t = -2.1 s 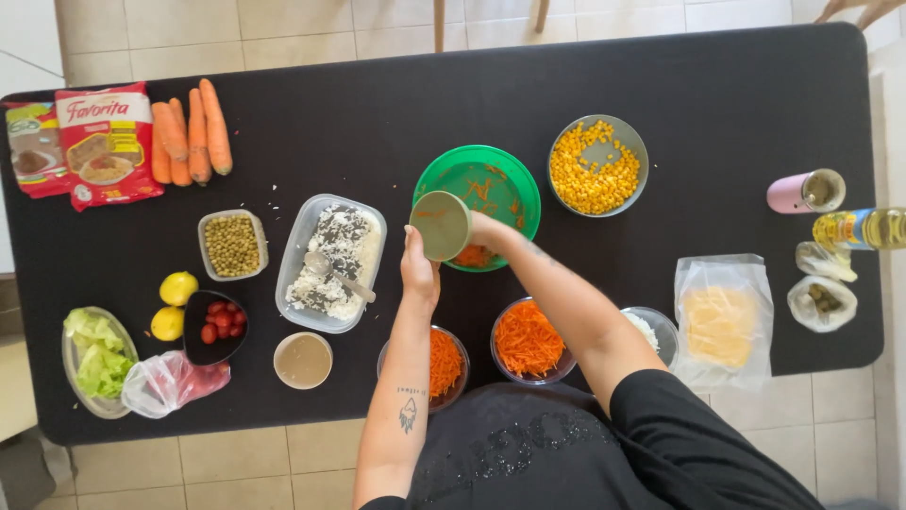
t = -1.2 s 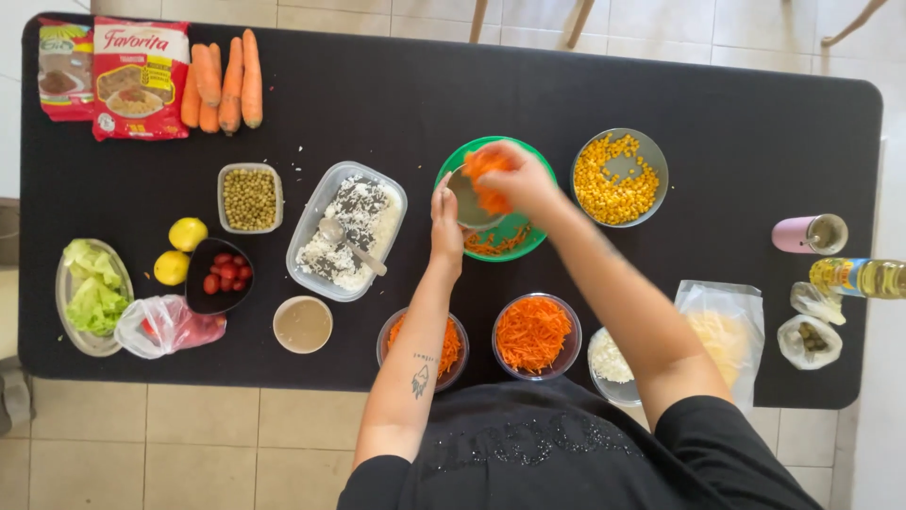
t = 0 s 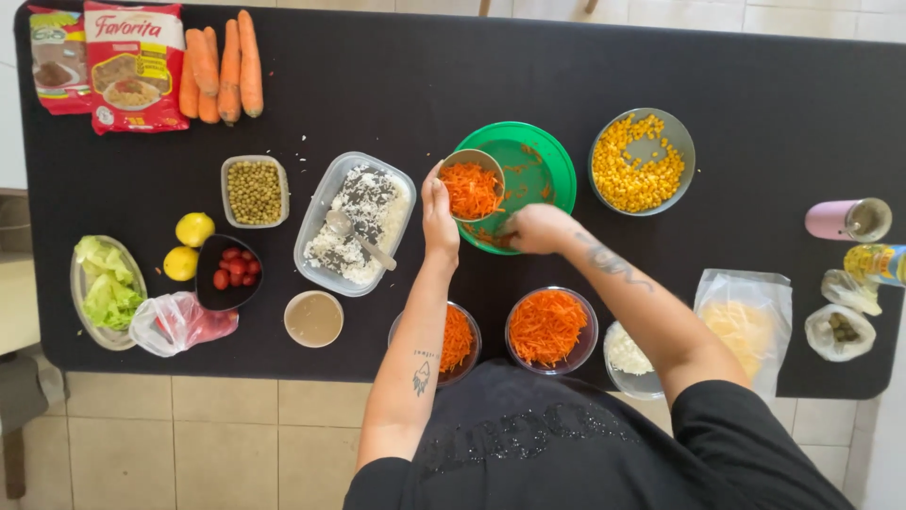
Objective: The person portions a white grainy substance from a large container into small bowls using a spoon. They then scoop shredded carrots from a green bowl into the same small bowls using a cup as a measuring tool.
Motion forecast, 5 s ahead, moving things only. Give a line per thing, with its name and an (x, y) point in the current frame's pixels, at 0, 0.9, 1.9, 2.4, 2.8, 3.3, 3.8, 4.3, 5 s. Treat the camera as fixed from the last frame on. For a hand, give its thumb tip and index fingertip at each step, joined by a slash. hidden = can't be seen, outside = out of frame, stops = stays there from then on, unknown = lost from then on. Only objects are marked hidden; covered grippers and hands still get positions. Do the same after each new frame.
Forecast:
olive green cup: (471, 186) (475, 186) (482, 192) (496, 188) (494, 193) (473, 199) (469, 197) (467, 197) (461, 193)
portion of shredded carrots: (469, 188) (474, 190) (481, 198) (487, 192) (493, 194) (473, 200) (468, 199) (465, 197) (461, 195)
left hand: (435, 178)/(441, 163) (440, 180)/(447, 165) (452, 187)/(454, 170) (465, 184)/(466, 169) (462, 192)/(466, 177) (437, 195)/(443, 182) (432, 191)/(438, 178) (429, 193)/(434, 178) (425, 194)/(430, 179)
right hand: (506, 239)/(510, 237) (475, 221)/(491, 217) (539, 141)/(528, 152) (508, 208)/(491, 188) (546, 191)/(517, 172) (515, 187)/(508, 172) (512, 239)/(509, 236) (517, 229)/(508, 231) (515, 217)/(509, 219)

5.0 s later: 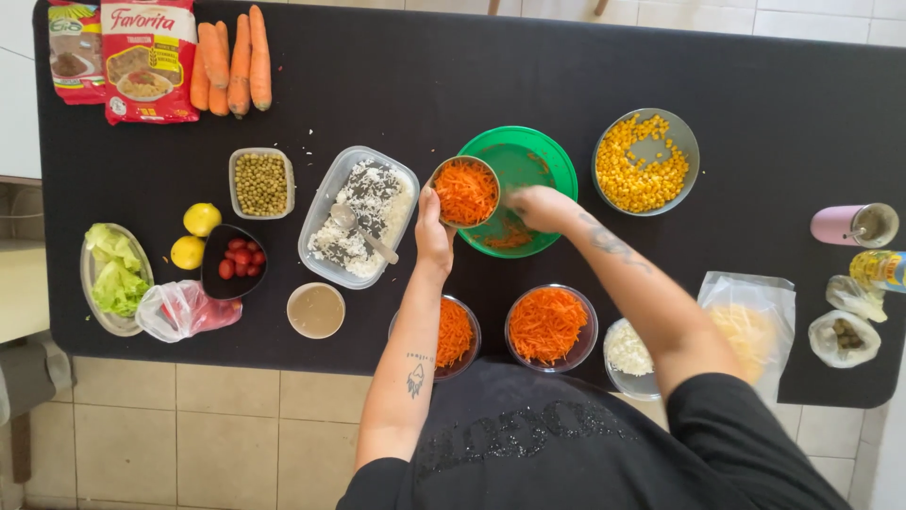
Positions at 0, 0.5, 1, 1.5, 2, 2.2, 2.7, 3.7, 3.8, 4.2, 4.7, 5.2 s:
olive green cup: (464, 191) (464, 194) (463, 197) (467, 196) (466, 196) (465, 196) (463, 196) (463, 196) (463, 195) (462, 197) (453, 219) (424, 254)
green plastic bowl: (514, 191) (514, 191) (514, 191) (514, 191) (514, 191) (514, 191) (514, 191) (510, 235) (510, 235) (509, 241) stops
portion of shredded carrots: (464, 193) (464, 194) (463, 197) (467, 196) (466, 196) (465, 196) (463, 196) (463, 196) (463, 195) (462, 197) (453, 219) (425, 256)
left hand: (428, 191)/(434, 176) (427, 191)/(433, 175) (426, 195)/(431, 179) (431, 199)/(436, 178) (429, 198)/(434, 179) (427, 200)/(433, 180) (428, 200)/(431, 180) (427, 199)/(434, 177) (426, 198)/(433, 177) (426, 198)/(432, 178) (417, 215)/(422, 196) (388, 263)/(387, 250)
right hand: (517, 217)/(512, 218) (537, 212)/(525, 200) (520, 189)/(506, 165) (517, 235)/(522, 240) (483, 244)/(479, 241) (503, 261)/(505, 261) (514, 238)/(515, 234) (470, 258)/(478, 266) (464, 262)/(477, 270) (465, 304)/(463, 276) (470, 302)/(470, 278) (479, 284)/(475, 272)

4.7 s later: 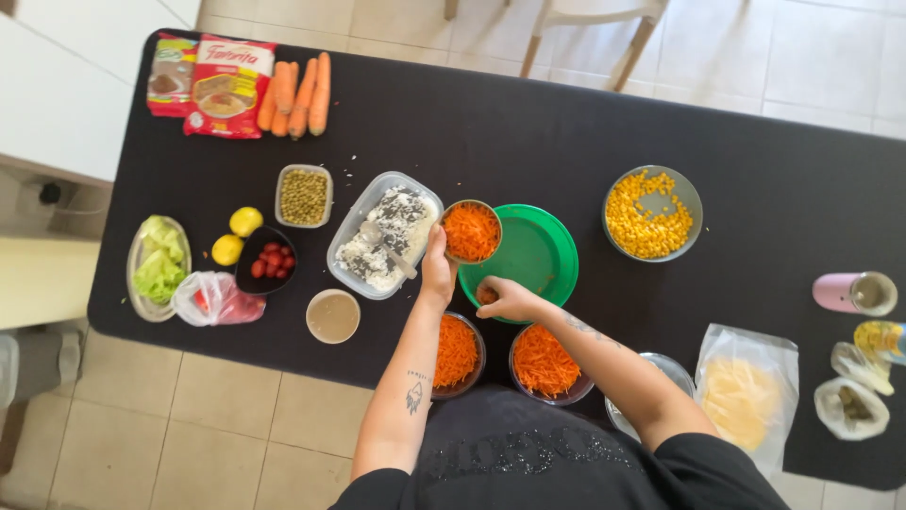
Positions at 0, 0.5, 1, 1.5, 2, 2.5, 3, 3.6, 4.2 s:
olive green cup: (470, 232) (440, 263) (496, 273) (508, 269) (503, 254) (496, 256) (496, 258) (491, 260) (506, 277)
portion of shredded carrots: (470, 232) (441, 264) (494, 275) (498, 273) (501, 257) (495, 258) (495, 258) (490, 262) (502, 279)
left hand: (439, 223)/(444, 210) (407, 265)/(406, 257) (463, 271)/(464, 260) (481, 267)/(482, 255) (471, 253)/(472, 245) (463, 250)/(467, 244) (462, 251)/(467, 245) (457, 254)/(463, 248) (476, 265)/(478, 252)
right hand: (477, 315)/(479, 295) (487, 298)/(484, 287) (534, 266)/(534, 253) (509, 306)/(488, 287) (549, 274)/(519, 259) (541, 266)/(531, 259) (535, 267)/(540, 266) (532, 262)/(535, 256) (544, 287)/(533, 263)

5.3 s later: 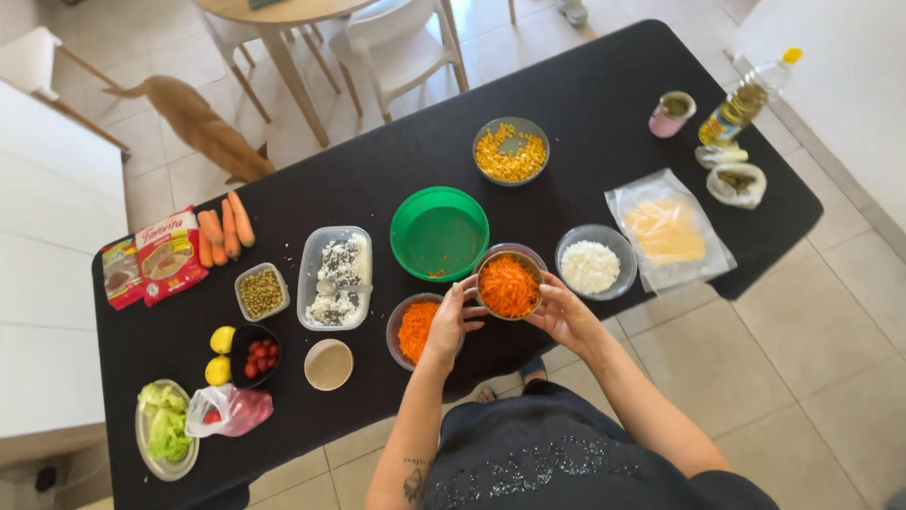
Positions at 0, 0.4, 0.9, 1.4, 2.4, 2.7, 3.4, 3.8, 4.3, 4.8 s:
olive green cup: (510, 285) (569, 270) (588, 262) (615, 247) (700, 209) (708, 211) (693, 216) (633, 231) (622, 230) (660, 215)
portion of shredded carrots: (508, 286) (567, 271) (586, 262) (595, 260) (599, 256) (605, 259) (611, 256) (598, 254) stops
left hand: (456, 281)/(474, 276) (445, 314)/(451, 310) (476, 325)/(482, 324) (552, 314)/(554, 312) (611, 280)/(607, 255) (600, 255)/(605, 242) (613, 268)/(619, 255) (680, 249)/(657, 223) (643, 277)/(624, 246) (602, 276)/(593, 250)
right hand: (542, 286)/(535, 269) (594, 279)/(593, 267) (612, 274)/(613, 263) (624, 271)/(618, 257) (730, 218)/(733, 204) (741, 218)/(744, 204) (725, 221)/(725, 206) (659, 233)/(655, 211) (636, 243)/(635, 215) (677, 226)/(685, 198)

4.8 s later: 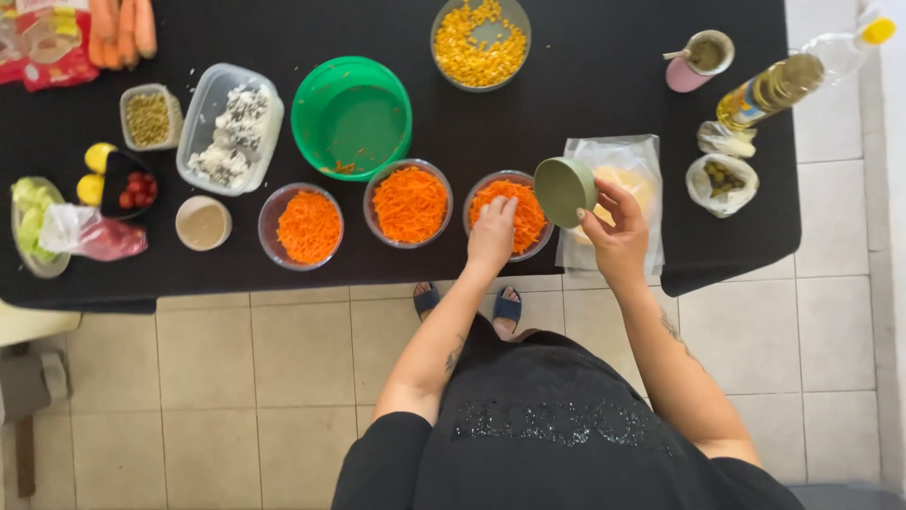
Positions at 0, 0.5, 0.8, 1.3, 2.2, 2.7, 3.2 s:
olive green cup: (565, 191) (595, 200) (600, 197) (618, 209) (636, 213) (627, 221) (580, 222)
left hand: (510, 231)/(511, 199) (438, 211)/(444, 194) (479, 215)/(489, 204) (522, 268)/(526, 242) (522, 206)/(523, 185) (531, 226)/(537, 220) (508, 228)/(512, 206)
right hand: (578, 212)/(602, 182) (619, 217)/(637, 194) (627, 217)/(640, 198) (647, 230)/(662, 210) (663, 235)/(679, 215) (657, 238)/(669, 218) (598, 240)/(617, 211)

